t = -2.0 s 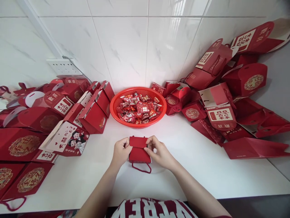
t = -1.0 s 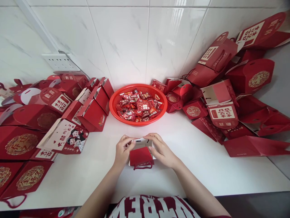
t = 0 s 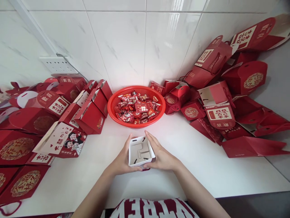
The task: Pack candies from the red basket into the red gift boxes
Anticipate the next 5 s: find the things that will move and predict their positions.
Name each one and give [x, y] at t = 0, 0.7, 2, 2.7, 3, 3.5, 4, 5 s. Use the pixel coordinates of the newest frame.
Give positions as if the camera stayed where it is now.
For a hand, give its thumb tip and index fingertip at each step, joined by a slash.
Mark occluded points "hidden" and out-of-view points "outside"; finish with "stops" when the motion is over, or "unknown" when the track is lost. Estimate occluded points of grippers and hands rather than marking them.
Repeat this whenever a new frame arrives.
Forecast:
red gift box with gold emblem and cord handle: [140, 153] [142, 140] [138, 141] stops
red rectangular candy packet: hidden hidden hidden hidden hidden hidden [141, 123] [140, 142]
left hand: [142, 171]/[131, 134] [144, 151]/[140, 129] [139, 153]/[134, 128] stops
right hand: [145, 167]/[147, 133] [143, 151]/[149, 124] [140, 155]/[144, 127] [162, 124]/[159, 117] [127, 117]/[120, 118] [134, 116]/[130, 112] [139, 110]/[137, 109] [139, 114]/[135, 112]

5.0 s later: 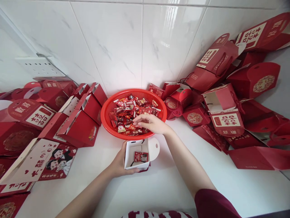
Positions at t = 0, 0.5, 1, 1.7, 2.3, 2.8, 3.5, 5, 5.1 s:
small orange-red candy packet: hidden hidden [130, 128] [134, 127] [135, 147] [137, 153] stops
red and gold candy with cartoon face: [121, 128] [121, 128] [121, 128] [121, 128] [121, 128] [122, 129] [129, 125] [161, 138] [161, 136]
right hand: [138, 125]/[133, 123] [133, 134]/[127, 132] [133, 125]/[132, 129] [135, 120]/[133, 128] [143, 138]/[142, 143] [131, 128]/[120, 133] [133, 123]/[124, 125] [163, 141]/[157, 143] [163, 141]/[157, 141]

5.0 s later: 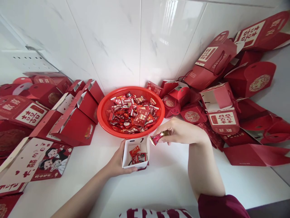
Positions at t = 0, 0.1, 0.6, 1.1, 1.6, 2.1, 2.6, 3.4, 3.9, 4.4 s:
red gift box with gold emblem and cord handle: [136, 153] [136, 153] [136, 154] [138, 160] [142, 167] [144, 170] [144, 172] [145, 169] [144, 167] [143, 165]
red and gold candy with cartoon face: [159, 137] [159, 135] [139, 157] [139, 157] [139, 157] [139, 157] hidden hidden hidden hidden
left hand: [136, 169]/[135, 141] [136, 170]/[135, 141] [136, 170]/[135, 141] [137, 183]/[131, 141] [118, 146]/[118, 145] [129, 169]/[132, 151] [132, 177]/[139, 171] [131, 182]/[143, 159] [138, 182]/[143, 157] [133, 167]/[145, 158]
right hand: [161, 140]/[155, 142] [160, 140]/[155, 139] [152, 128]/[148, 128] [156, 117]/[160, 128] [163, 134]/[160, 138] [164, 176]/[152, 149] [154, 166]/[146, 158] [155, 182]/[147, 155] [154, 180]/[146, 151] [150, 169]/[145, 151]

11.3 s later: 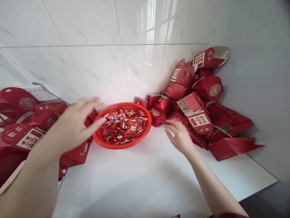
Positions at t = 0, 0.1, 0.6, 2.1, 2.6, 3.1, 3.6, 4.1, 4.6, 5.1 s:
red gift box with pale interior: [190, 105] [190, 105] [184, 105] [150, 163] [153, 165] [148, 162] [151, 165] [153, 164] [151, 161] [144, 159]
left hand: [103, 121]/[106, 104] [113, 143]/[123, 126] [123, 149]/[128, 141] [138, 154]/[134, 157] [142, 159]/[142, 158] [144, 163]/[145, 158] [143, 176]/[139, 171] [152, 176]/[152, 148] [153, 178]/[143, 144] [144, 174]/[139, 146]
right hand: [166, 130]/[164, 128] [179, 117]/[177, 116] [194, 109]/[193, 101] [159, 178]/[161, 178] [168, 183]/[159, 182] [159, 170]/[157, 182] [154, 149]/[154, 143] [151, 148]/[149, 151] [157, 143]/[148, 150] [132, 135]/[132, 140]

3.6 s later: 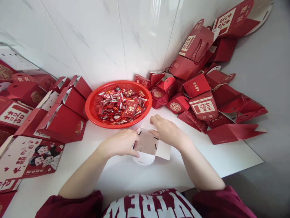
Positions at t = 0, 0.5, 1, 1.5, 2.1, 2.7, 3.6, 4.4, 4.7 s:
red gift box with pale interior: [147, 145] [149, 144] [146, 142] [140, 140] [140, 140] [139, 143] [140, 139] [139, 137] [140, 137]
dark red candy packet: hidden hidden hidden hidden hidden [103, 117] [142, 132] [138, 141] [138, 141]
left hand: [138, 155]/[134, 151] [147, 155]/[149, 130] [148, 156]/[139, 126] [140, 153]/[135, 127] [140, 154]/[136, 129] [140, 154]/[136, 129] [140, 153]/[136, 127] [140, 148]/[136, 128] [140, 148]/[136, 128]
right hand: [151, 130]/[151, 124] [147, 130]/[145, 133] [155, 125]/[144, 131] [128, 116]/[128, 121] [119, 110]/[111, 106] [107, 121]/[100, 116] [142, 120]/[134, 117] [128, 116]/[119, 118] [127, 119]/[119, 119]

